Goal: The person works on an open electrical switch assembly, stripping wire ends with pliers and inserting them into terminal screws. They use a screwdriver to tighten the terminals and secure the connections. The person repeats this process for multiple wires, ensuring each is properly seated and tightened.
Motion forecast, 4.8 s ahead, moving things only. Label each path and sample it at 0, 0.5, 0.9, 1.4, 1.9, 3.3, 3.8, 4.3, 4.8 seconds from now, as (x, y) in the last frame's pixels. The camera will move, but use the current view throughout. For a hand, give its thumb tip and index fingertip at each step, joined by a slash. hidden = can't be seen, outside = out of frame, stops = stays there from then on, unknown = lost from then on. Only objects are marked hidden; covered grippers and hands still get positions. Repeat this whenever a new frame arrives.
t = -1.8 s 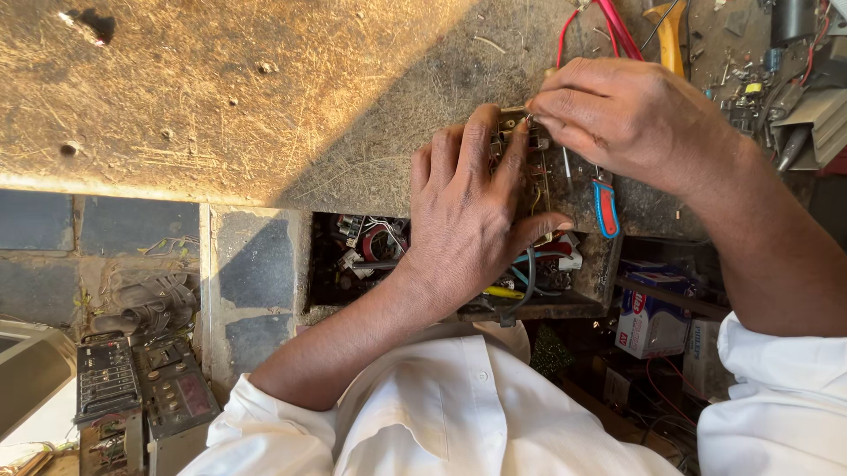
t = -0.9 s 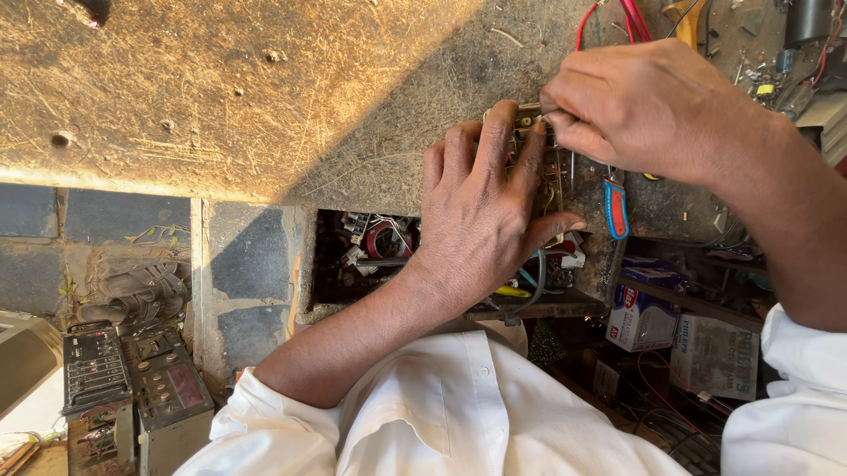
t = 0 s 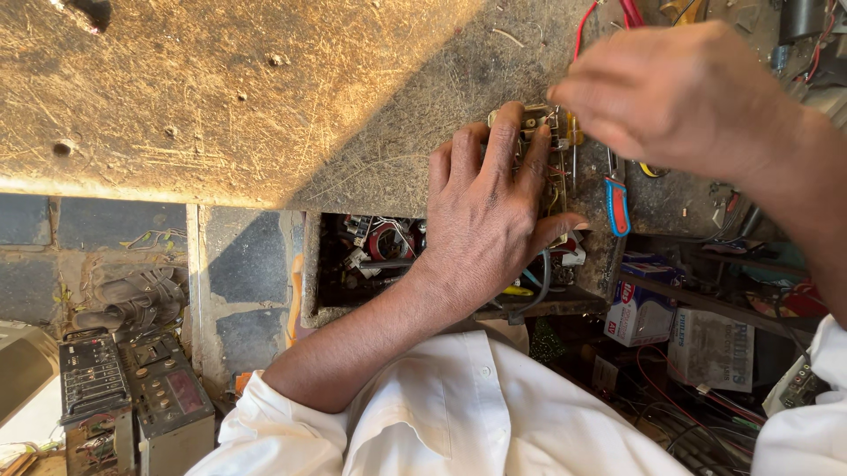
open beige switch box: (539, 168) (538, 169) (538, 168) (540, 168) (540, 171) (563, 199) (568, 204) stops
left hand: (575, 228)/(539, 124) (577, 230)/(539, 121) (577, 229)/(538, 122) (577, 230)/(539, 125) (577, 231)/(540, 123) (601, 232)/(552, 107) (518, 160)/(474, 84) (518, 161)/(483, 86) (516, 157)/(482, 87)
right hand: (583, 111)/(569, 90) (602, 127)/(564, 107) (590, 128)/(570, 107) (562, 108)/(562, 122) (587, 127)/(564, 106) outside (550, 60)/(557, 42) (544, 58)/(550, 27) (543, 46)/outside

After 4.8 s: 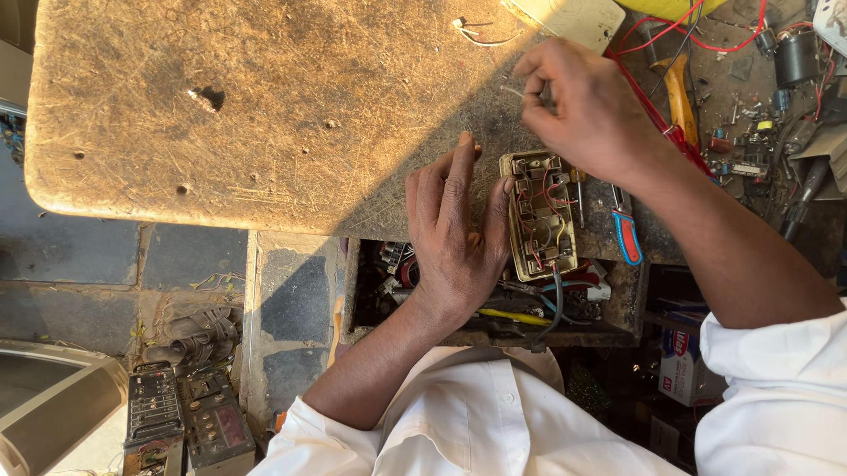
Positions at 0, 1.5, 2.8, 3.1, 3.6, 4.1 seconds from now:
open beige switch box: (540, 214) (543, 220) (572, 211) (573, 210) (565, 209) (561, 207)
short white wire piece: (515, 91) (527, 174) (561, 157) (557, 157) (553, 159) (550, 162)
left hand: (502, 181)/(467, 131) (518, 193)/(517, 172) (554, 186)/(546, 190) (555, 183)/(546, 183) (544, 190)/(542, 182) (540, 198)/(540, 166)
right hand: (528, 103)/(529, 71) (544, 174)/(550, 166) (579, 163)/(579, 146) (577, 164)/(577, 154) (570, 167)/(572, 151) (561, 165)/(576, 149)

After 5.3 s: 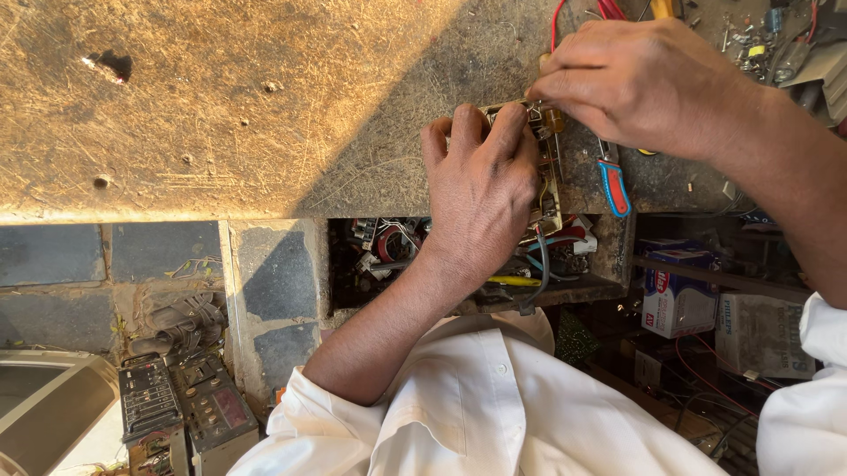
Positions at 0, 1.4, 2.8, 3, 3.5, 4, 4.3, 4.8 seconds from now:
open beige switch box: (537, 169) (536, 168) (545, 166) (548, 166) (549, 165) (550, 167) (555, 173) (555, 180)
short white wire piece: (532, 104) hidden hidden hidden hidden hidden (543, 112) (549, 115)
left hand: (515, 170)/(516, 139) (518, 173)/(515, 148) (522, 172)/(524, 142) (523, 170)/(526, 137) (524, 171)/(523, 142) (524, 166)/(528, 132) stops
right hand: (557, 106)/(543, 87) (551, 86)/(540, 70) (567, 88)/(555, 69) (581, 106)/(556, 93) (551, 113)/(561, 94) (562, 95)/(559, 76) (588, 120)/(561, 101) (571, 118)/(571, 95)

